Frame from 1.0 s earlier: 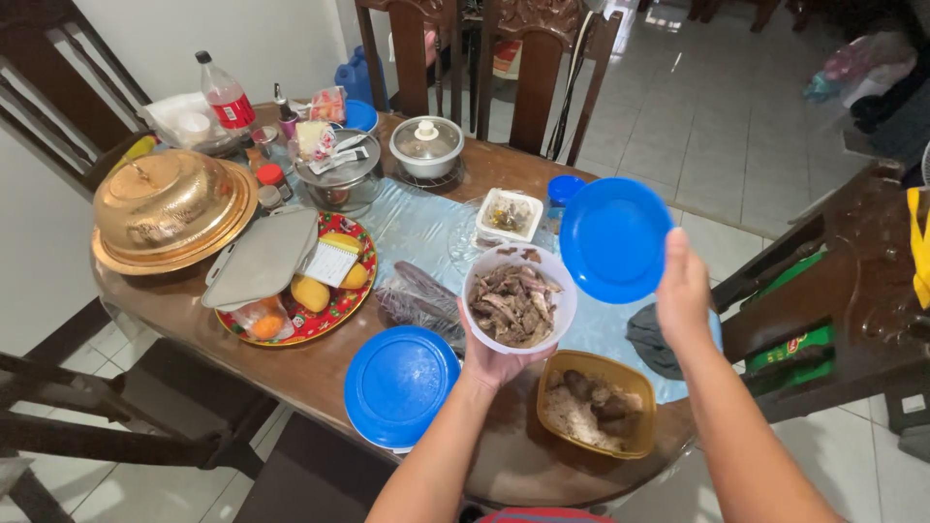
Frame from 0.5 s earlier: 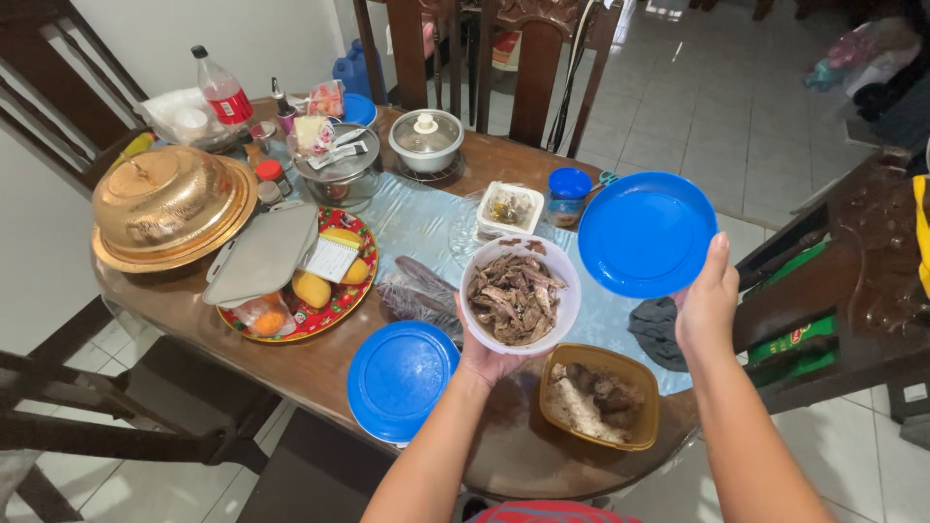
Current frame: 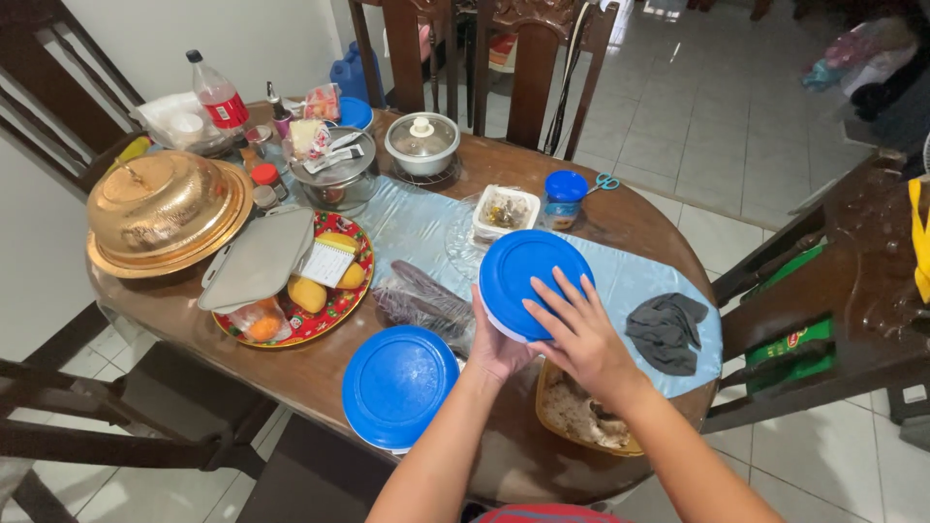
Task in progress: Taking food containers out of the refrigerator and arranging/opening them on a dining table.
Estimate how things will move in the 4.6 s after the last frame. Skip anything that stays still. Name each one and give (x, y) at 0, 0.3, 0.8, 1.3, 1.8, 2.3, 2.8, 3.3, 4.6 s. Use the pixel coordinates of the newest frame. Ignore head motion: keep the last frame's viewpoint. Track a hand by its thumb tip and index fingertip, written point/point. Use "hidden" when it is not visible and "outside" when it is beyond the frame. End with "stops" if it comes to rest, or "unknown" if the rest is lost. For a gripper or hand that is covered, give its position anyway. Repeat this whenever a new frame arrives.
round translucent tub of meat: (526, 299) (533, 301) (562, 292) (569, 283) (575, 280) (580, 278) (577, 268) (583, 290) (564, 292)
round blue plastic lid: (536, 283) (546, 286) (579, 281) (588, 268) (595, 265) (586, 266) (576, 260) (582, 283) (564, 287)
left hand: (464, 287)/(535, 276) (481, 282)/(542, 279) (513, 273)/(565, 267) (521, 265)/(572, 263) (532, 262)/(577, 256) (513, 254)/(585, 250) (530, 250)/(538, 260) (545, 263)/(548, 277) (536, 259)/(532, 278)
right hand: (536, 343)/(533, 295) (547, 327)/(543, 293) (542, 309)/(532, 264) (557, 304)/(548, 247) (564, 295)/(557, 247) (628, 215)/(613, 199) (619, 240)/(597, 238) (610, 240)/(591, 252) (593, 262)/(588, 269)

